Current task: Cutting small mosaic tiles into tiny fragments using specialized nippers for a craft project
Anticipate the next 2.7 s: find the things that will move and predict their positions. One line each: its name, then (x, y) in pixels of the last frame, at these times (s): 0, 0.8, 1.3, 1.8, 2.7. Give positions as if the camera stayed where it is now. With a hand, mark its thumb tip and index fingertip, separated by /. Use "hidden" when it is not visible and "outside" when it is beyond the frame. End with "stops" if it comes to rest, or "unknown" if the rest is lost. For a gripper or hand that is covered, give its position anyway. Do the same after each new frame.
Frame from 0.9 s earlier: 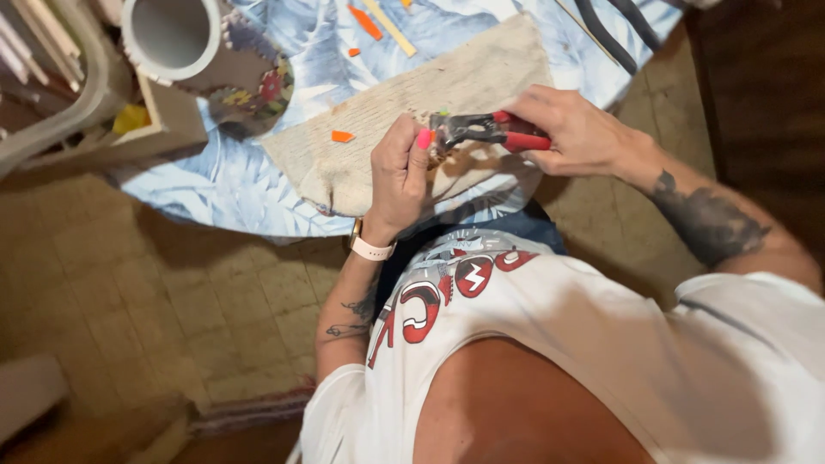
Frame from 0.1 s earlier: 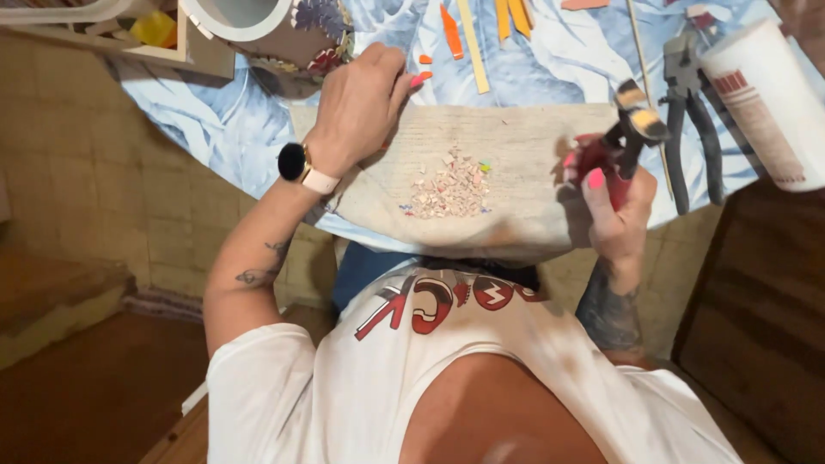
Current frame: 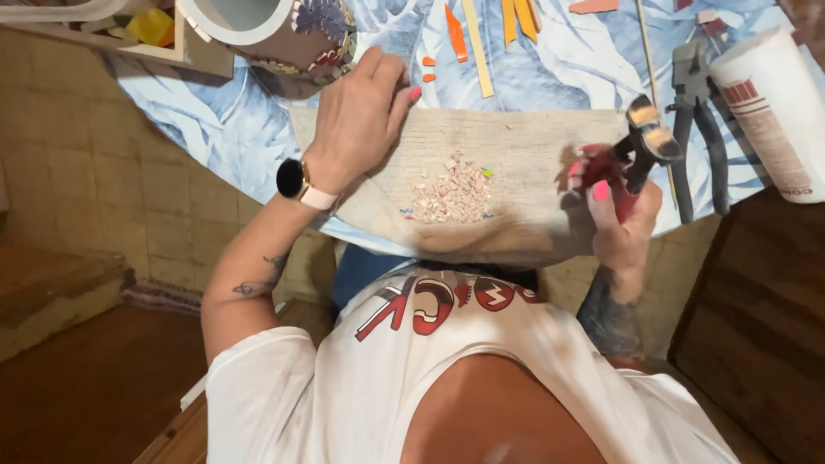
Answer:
left hand: (414, 87)/(396, 85) (421, 73)/(421, 68) (424, 69)/(409, 74) (353, 353)/(520, 374) (356, 195)/(354, 174)
right hand: (598, 179)/(583, 157) (583, 185)/(585, 154) (584, 185)/(585, 153) (589, 169)/(594, 145) (575, 187)/(581, 158)

